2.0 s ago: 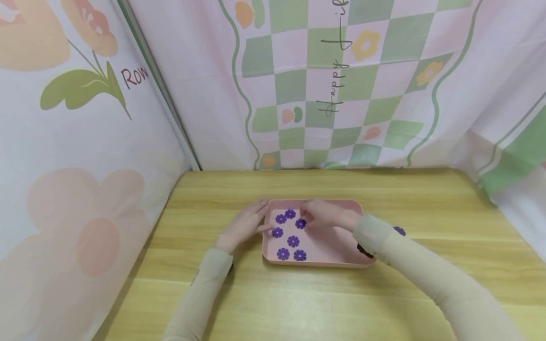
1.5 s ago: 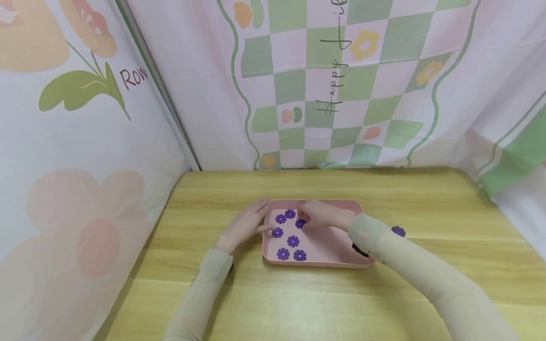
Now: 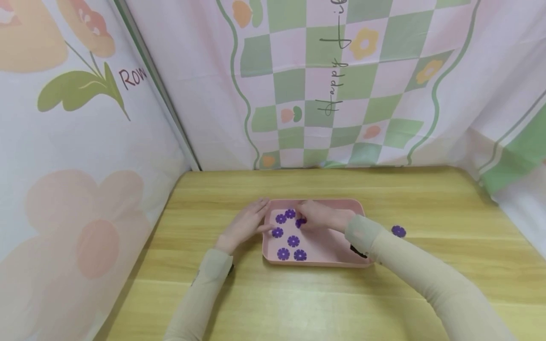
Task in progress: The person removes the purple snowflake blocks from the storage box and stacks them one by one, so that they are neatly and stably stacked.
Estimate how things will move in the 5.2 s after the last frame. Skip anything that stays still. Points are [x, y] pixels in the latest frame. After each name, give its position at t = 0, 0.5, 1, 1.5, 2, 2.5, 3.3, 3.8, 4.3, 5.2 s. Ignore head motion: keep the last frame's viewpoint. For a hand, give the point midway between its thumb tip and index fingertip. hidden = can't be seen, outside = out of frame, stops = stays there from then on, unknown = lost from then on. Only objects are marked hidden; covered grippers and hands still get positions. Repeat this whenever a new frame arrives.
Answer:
purple snowflake block: [300, 223] [300, 223] [301, 223] [302, 223] [310, 223] [323, 218] [343, 215] [358, 214] [372, 212] [392, 223]
right hand: [312, 223] [312, 224] [313, 226] [313, 227] [321, 226] [333, 224] [354, 219] [368, 219] [383, 216] [403, 227]

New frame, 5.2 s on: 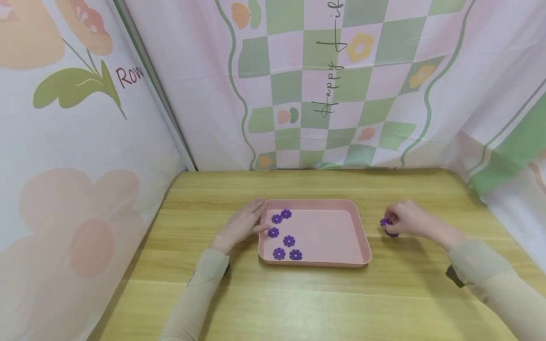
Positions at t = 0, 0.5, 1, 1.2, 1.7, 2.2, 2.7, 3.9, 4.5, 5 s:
right hand: [397, 226] [401, 231] [402, 232] [402, 232] [402, 233] [399, 228] [386, 220] [353, 221] [338, 224] [326, 228]

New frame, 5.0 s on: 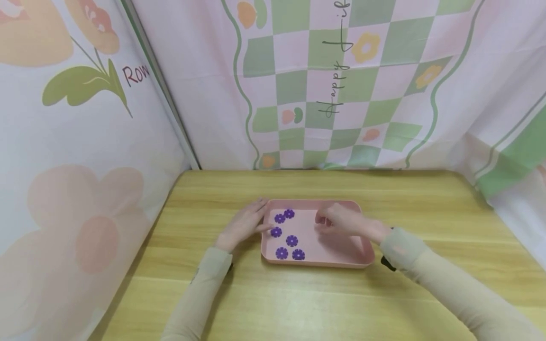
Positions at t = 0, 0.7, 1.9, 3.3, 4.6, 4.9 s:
purple snowflake block: [292, 241] [292, 241] [292, 241] [291, 240] [302, 232] [311, 227]
right hand: [330, 228] [317, 233] [304, 239] [303, 240] [316, 235] [323, 231]

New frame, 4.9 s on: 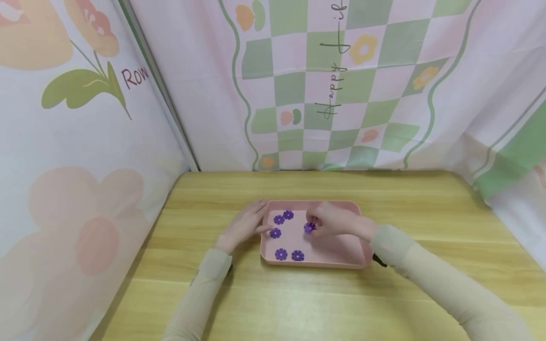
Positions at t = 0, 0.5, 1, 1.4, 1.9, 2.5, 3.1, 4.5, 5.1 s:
purple snowflake block: [310, 227] [327, 221] [349, 218] [365, 217] [383, 220] [393, 226] [395, 230] stops
right hand: [322, 231] [340, 225] [364, 222] [379, 221] [397, 223] [406, 230] [407, 235] stops

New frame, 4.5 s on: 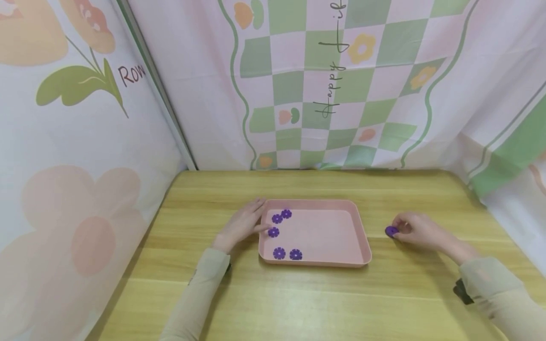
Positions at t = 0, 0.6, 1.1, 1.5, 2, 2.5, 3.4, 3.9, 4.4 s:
right hand: [403, 234] [404, 234] [404, 231] [397, 221] [376, 217] [354, 224] [326, 236] [312, 243] [308, 251]

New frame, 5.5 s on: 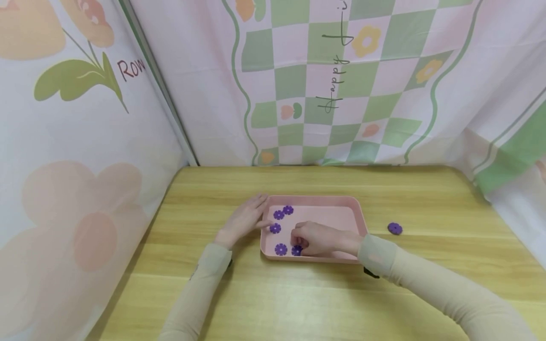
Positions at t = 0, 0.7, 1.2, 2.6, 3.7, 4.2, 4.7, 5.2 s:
purple snowflake block: [297, 250] [298, 250] [299, 250] [307, 244] [324, 231] [342, 220] [361, 216] [376, 214]
right hand: [310, 250] [309, 249] [309, 250] [319, 246] [339, 233] [358, 223] [376, 219] [391, 219]

